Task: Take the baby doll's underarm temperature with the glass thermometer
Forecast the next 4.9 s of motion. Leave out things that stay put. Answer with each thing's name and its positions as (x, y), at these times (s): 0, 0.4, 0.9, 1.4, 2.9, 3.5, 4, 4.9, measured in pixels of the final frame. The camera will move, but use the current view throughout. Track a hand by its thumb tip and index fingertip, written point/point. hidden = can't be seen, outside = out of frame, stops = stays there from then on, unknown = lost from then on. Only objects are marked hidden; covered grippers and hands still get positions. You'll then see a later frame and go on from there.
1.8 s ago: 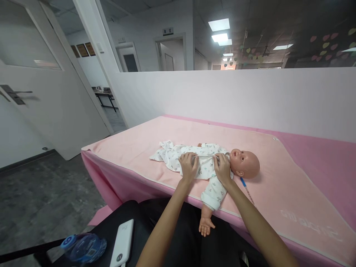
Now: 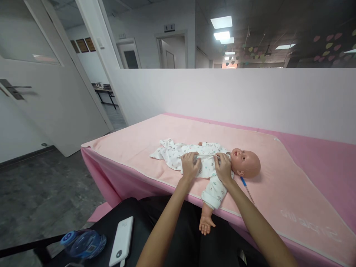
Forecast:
left hand: (198, 158)/(199, 156) (198, 157)/(199, 157) (198, 157)/(199, 157) (199, 157)/(199, 157) (195, 158)/(196, 158) (194, 156)/(196, 157) (192, 155)/(194, 157) (192, 155)/(192, 160)

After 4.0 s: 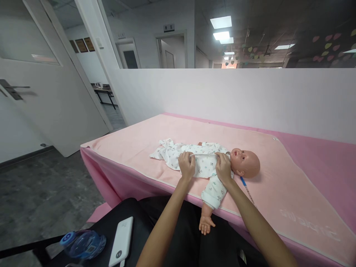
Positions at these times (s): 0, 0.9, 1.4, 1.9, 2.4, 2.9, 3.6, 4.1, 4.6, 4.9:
white patterned baby romper: (200, 164) (199, 164) (199, 163) (198, 163) (200, 162) (198, 163) (195, 162) (193, 161) (198, 166) (200, 168)
left hand: (192, 155)/(194, 157) (191, 155)/(192, 160) (190, 154)/(191, 159) (192, 154)/(193, 158) (212, 148)/(214, 148) (220, 158)/(219, 158) (217, 154)/(215, 158) (216, 145)/(214, 147) (214, 145)/(214, 150) (213, 145)/(213, 149)
right hand: (219, 158)/(214, 155) (215, 156)/(214, 158) (217, 155)/(215, 157) (217, 156)/(215, 158) (230, 162)/(227, 159) (253, 195)/(252, 196) (249, 194)/(247, 197) (253, 194)/(253, 197) (253, 197)/(255, 202) (253, 201)/(254, 204)

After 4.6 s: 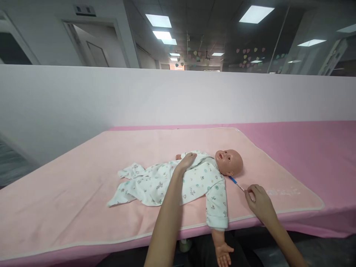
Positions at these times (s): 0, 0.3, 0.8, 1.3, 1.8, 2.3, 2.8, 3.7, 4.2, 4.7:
glass thermometer with blue end: (239, 186) (239, 188) (239, 188) (233, 163) (205, 153) (202, 154) hidden hidden hidden hidden
left hand: (195, 154)/(197, 158) (194, 154)/(195, 158) (197, 157)/(196, 160) (199, 154)/(198, 155) (203, 144)/(202, 145) (204, 149)/(201, 150) (182, 179)/(184, 180) (192, 152)/(188, 157) stops
right hand: (246, 191)/(248, 194) (246, 195)/(248, 196) (249, 196)/(249, 194) (249, 164)/(247, 163) (210, 149)/(210, 150) (199, 152)/(200, 148) unknown

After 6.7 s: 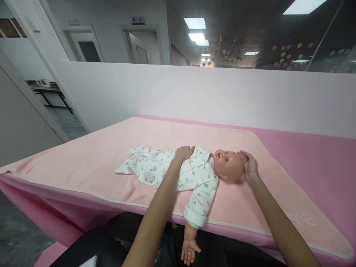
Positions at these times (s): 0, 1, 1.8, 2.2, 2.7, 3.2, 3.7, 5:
left hand: (194, 147)/(190, 154) (194, 146)/(190, 154) (194, 147)/(190, 154) (194, 146)/(190, 154) (194, 146)/(191, 154) (194, 146)/(191, 154) (192, 146)/(190, 151) (209, 168)/(210, 161)
right hand: (243, 152)/(239, 152) (237, 152)/(225, 153) (237, 151)/(226, 154) (235, 151)/(229, 152) (236, 151)/(226, 156) (233, 150)/(228, 152) (237, 152)/(224, 154) (213, 133)/(213, 142)

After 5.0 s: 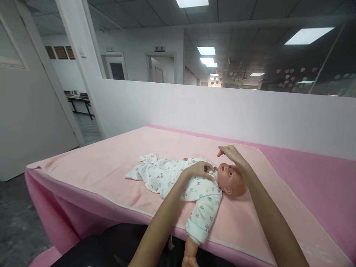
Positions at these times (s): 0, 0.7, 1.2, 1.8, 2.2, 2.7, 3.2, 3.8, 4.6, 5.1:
glass thermometer with blue end: hidden hidden (216, 159) (219, 138) (217, 133) (217, 133) (219, 135) (217, 135) (247, 218) (250, 217)
left hand: (214, 180)/(215, 173) (205, 158)/(205, 157) (203, 158)/(205, 157) (199, 167)/(204, 156) stops
right hand: (219, 146)/(219, 155) (211, 164)/(208, 166) (228, 156)/(223, 155) (237, 141)/(230, 140) (236, 138)/(232, 133) (236, 137)/(234, 132) (237, 135)/(233, 133) (237, 135)/(233, 133) (265, 224)/(261, 220) (216, 185)/(213, 184)

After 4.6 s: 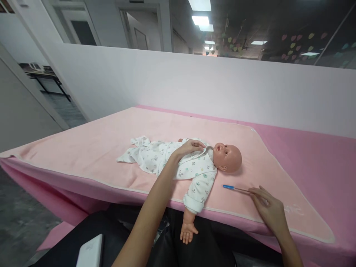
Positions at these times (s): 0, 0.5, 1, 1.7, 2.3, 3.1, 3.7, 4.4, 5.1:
right hand: (253, 193)/(249, 191) (211, 165)/(207, 163) (205, 158)/(203, 160) (204, 156)/(205, 151) (204, 155)/(205, 151) (204, 155)/(204, 148) (204, 154)/(202, 150) (204, 154)/(202, 151) (206, 154)/(204, 155)

